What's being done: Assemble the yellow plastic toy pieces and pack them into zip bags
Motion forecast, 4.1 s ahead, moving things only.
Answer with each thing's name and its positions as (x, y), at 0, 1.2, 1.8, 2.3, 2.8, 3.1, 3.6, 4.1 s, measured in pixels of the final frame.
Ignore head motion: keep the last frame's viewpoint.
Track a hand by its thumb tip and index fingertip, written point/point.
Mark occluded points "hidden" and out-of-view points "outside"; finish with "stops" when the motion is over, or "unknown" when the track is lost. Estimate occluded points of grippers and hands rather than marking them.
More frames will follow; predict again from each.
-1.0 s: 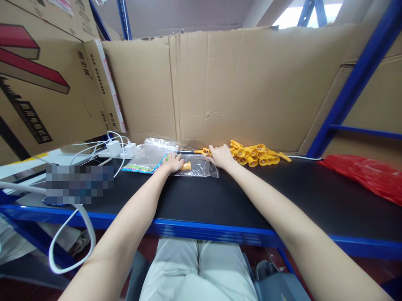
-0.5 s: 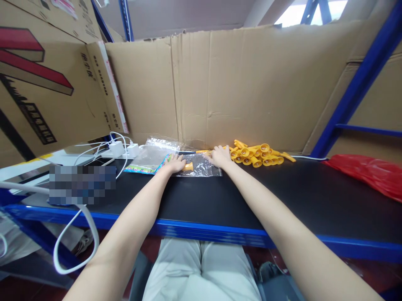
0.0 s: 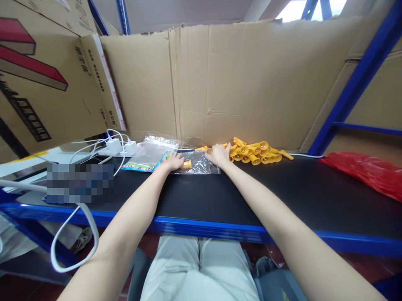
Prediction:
clear zip bag with colorful header: (193, 163) (194, 165) (196, 167) (196, 169) (203, 171) stops
yellow plastic toy piece: hidden (217, 156) (208, 160) (205, 166) (207, 164) (206, 163) (204, 163) (203, 161)
left hand: (184, 157)/(181, 153) (185, 158)/(183, 154) (188, 158)/(186, 154) (191, 159)/(188, 154) (199, 154)/(201, 156) (199, 152)/(202, 154) (200, 153)/(205, 156) (190, 146)/(197, 150)
right hand: (207, 152)/(212, 152) (227, 152)/(230, 152) (216, 166)/(221, 161) (213, 172)/(216, 167) (212, 171)/(213, 167) (211, 168)/(211, 165) (209, 169)/(207, 166) (212, 169)/(210, 167)

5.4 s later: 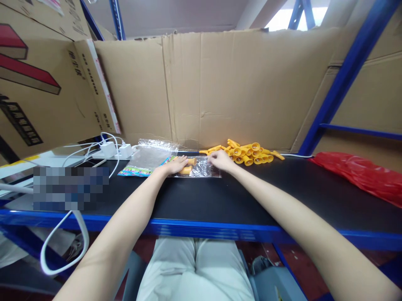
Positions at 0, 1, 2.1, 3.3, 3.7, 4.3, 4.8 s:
yellow plastic toy piece: hidden hidden (222, 167) (211, 163) (209, 164) (207, 165) (203, 164)
right hand: (211, 159)/(207, 163) (201, 159)/(206, 154) (219, 174)/(218, 171) (215, 164)/(220, 169) (213, 166)/(217, 170) (212, 167)/(214, 170) (210, 168)/(209, 169)

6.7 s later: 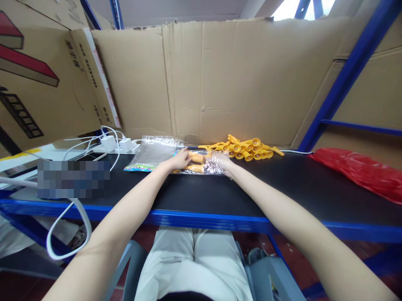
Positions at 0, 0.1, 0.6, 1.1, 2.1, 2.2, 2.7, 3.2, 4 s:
yellow plastic toy piece: (197, 158) (197, 159) (196, 159) (191, 156) stops
yellow plastic toy piece: hidden hidden hidden hidden (205, 147) (205, 147) (205, 147) (226, 131) (213, 162)

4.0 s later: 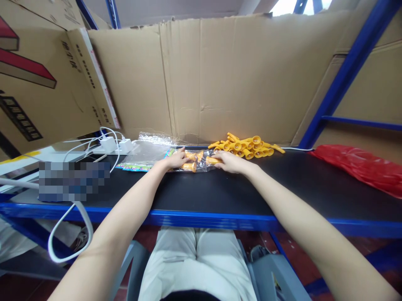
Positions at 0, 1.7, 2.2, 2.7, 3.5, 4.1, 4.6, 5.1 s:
yellow plastic toy piece: (214, 161) (209, 159) (213, 163) (207, 162) stops
left hand: (190, 159)/(186, 163) (196, 154)/(192, 160) (193, 151)/(191, 156) (191, 150)/(190, 153) (186, 153)/(190, 153) stops
right hand: (216, 166)/(211, 162) (211, 166)/(207, 161) (214, 158)/(212, 154) (212, 160)/(210, 157) (230, 146)/(230, 137) (225, 151)/(225, 145) (226, 148)/(227, 143) (224, 144)/(224, 141)

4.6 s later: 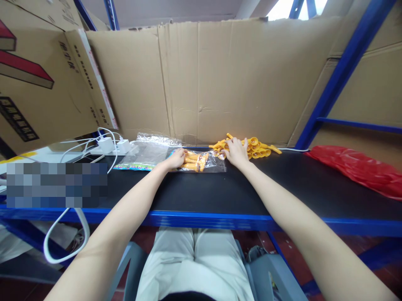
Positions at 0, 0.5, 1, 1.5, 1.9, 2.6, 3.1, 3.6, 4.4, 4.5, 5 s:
yellow plastic toy piece: (221, 145) (223, 144) (226, 156) (228, 166) (222, 163) (212, 159) (207, 160) (201, 160) hidden hidden hidden
left hand: (185, 154)/(188, 154) (185, 154)/(188, 154) (185, 154)/(188, 154) (185, 154)/(188, 154) (185, 154)/(188, 154) (184, 154)/(188, 153) (185, 155)/(188, 153) (189, 153)/(190, 154) (200, 155)/(200, 156) (200, 153)/(201, 154) (193, 155)/(192, 147)
right hand: (224, 149)/(225, 144) (221, 145)/(222, 142) (218, 164)/(220, 157) (234, 165)/(230, 166) (230, 165)/(227, 165) (213, 165)/(214, 166) (212, 165)/(210, 163) (209, 167)/(206, 164) (210, 164)/(210, 162) (208, 163)/(208, 162) (209, 156)/(211, 158)

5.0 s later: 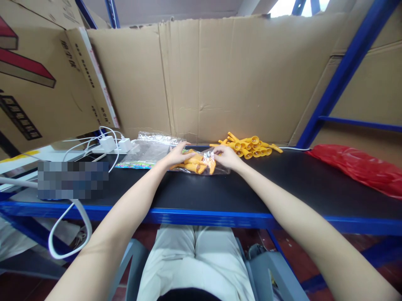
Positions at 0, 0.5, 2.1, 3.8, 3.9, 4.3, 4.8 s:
clear zip bag with colorful header: (198, 163) (197, 161) (197, 166) (205, 178) (204, 175) stops
left hand: (194, 154)/(193, 146) (188, 143)/(192, 148) (182, 148)/(183, 149) (193, 154)/(191, 158) (190, 153)/(189, 155) (190, 156)/(191, 154) (183, 159)/(187, 160)
right hand: (210, 155)/(212, 157) (210, 155)/(214, 159) (216, 156)/(216, 159) (220, 155)/(218, 154) (221, 155)/(221, 154) (219, 159)/(216, 156) (223, 160)/(220, 160)

